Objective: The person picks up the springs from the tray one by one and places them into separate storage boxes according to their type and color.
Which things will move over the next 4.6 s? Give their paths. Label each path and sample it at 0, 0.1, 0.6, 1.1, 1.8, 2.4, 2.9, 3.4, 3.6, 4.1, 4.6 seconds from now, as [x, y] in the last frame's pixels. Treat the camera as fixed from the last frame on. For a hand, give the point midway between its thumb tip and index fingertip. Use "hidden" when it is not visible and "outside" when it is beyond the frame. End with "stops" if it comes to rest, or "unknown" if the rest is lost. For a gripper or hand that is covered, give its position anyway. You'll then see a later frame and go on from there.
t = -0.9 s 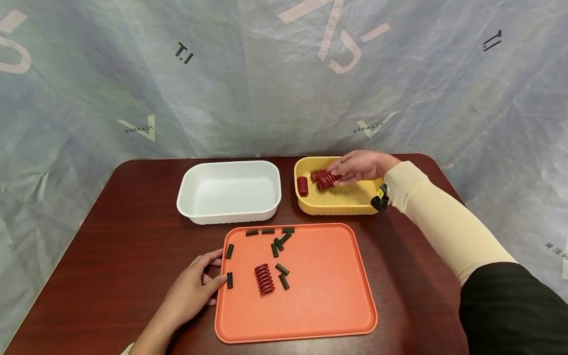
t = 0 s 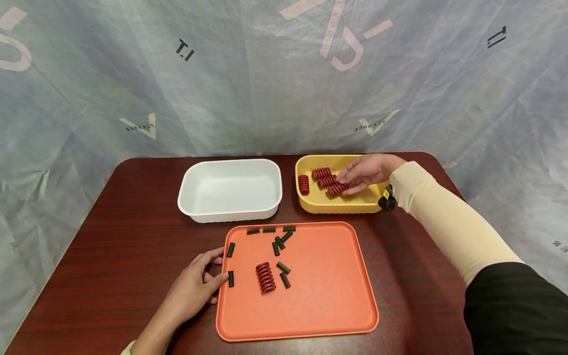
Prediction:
large red spring: [337, 188] [337, 188] [362, 201] stops
left hand: [228, 263] [228, 263] [228, 263] [228, 264] [228, 264] [228, 264] [229, 263] [229, 263] [228, 263] [228, 261] [233, 238]
right hand: [341, 183] [342, 180] [347, 171] [357, 189] [367, 236] [360, 256] stops

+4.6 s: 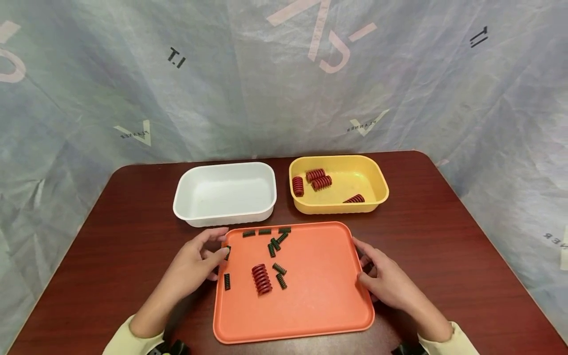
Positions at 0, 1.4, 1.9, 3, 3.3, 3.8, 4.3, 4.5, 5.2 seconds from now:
small dark green spring: [248, 234] [251, 239] [251, 238] [233, 185] [231, 185] [229, 190] [226, 191] [231, 189] [231, 189]
left hand: [228, 240] [248, 237] [245, 239] [227, 185] [226, 185] [226, 189] [224, 189] [224, 186] [238, 192]

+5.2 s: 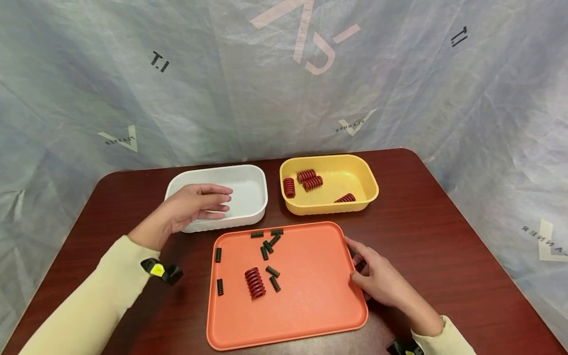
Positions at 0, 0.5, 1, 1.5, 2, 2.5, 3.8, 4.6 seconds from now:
small dark green spring: [257, 235] [257, 235] [258, 235] [256, 237] [258, 240] [258, 241] [249, 211] [225, 186]
left hand: [228, 196] [250, 224] [256, 237] [256, 239] [257, 243] [259, 244] [248, 214] [222, 188]

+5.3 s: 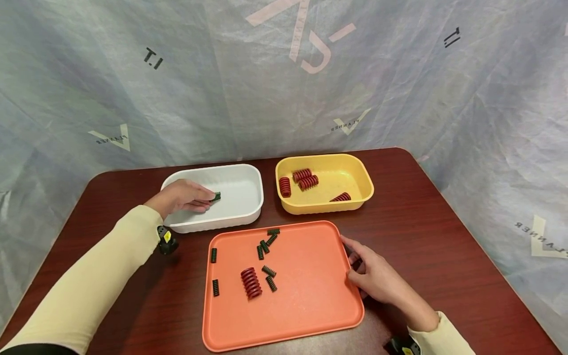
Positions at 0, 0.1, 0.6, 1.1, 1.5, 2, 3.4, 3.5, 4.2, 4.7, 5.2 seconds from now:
small dark green spring: [216, 198] [215, 199] [219, 211] hidden hidden hidden hidden hidden hidden hidden hidden
small dark green spring: [264, 247] [264, 247] [264, 247] [264, 247] [264, 247] [264, 247] [263, 246] [263, 246] [264, 242] [254, 213] [234, 192]
left hand: [214, 197] [214, 197] [211, 193] [226, 199] [253, 232] [262, 238] [261, 244] [261, 244] [261, 240] [249, 213] [228, 192]

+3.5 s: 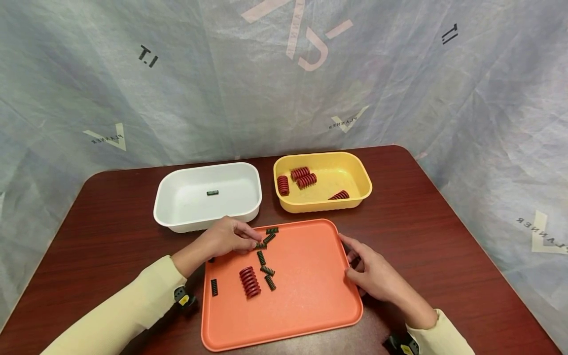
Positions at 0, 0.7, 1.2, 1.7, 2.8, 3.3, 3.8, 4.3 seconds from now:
small dark green spring: [261, 246] [262, 242] [252, 213] [231, 191] [213, 195] stops
left hand: [259, 243] [259, 239] [247, 212] [226, 191] [211, 191] [213, 184] [243, 193] [267, 225]

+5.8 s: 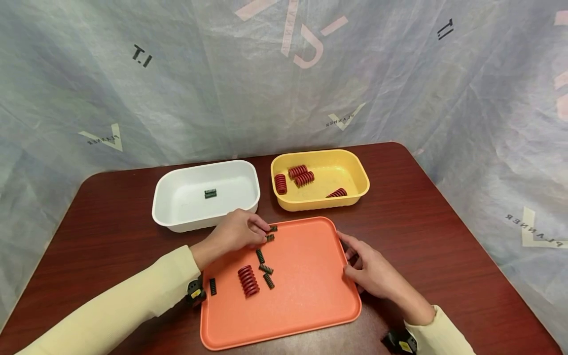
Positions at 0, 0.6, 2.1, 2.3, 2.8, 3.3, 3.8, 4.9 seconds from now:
small dark green spring: [268, 239] [269, 236] [210, 194] [205, 193] [203, 191] [208, 190] stops
left hand: [267, 237] [268, 237] [208, 192] [204, 190] [206, 187] [210, 187] [208, 185] [257, 211]

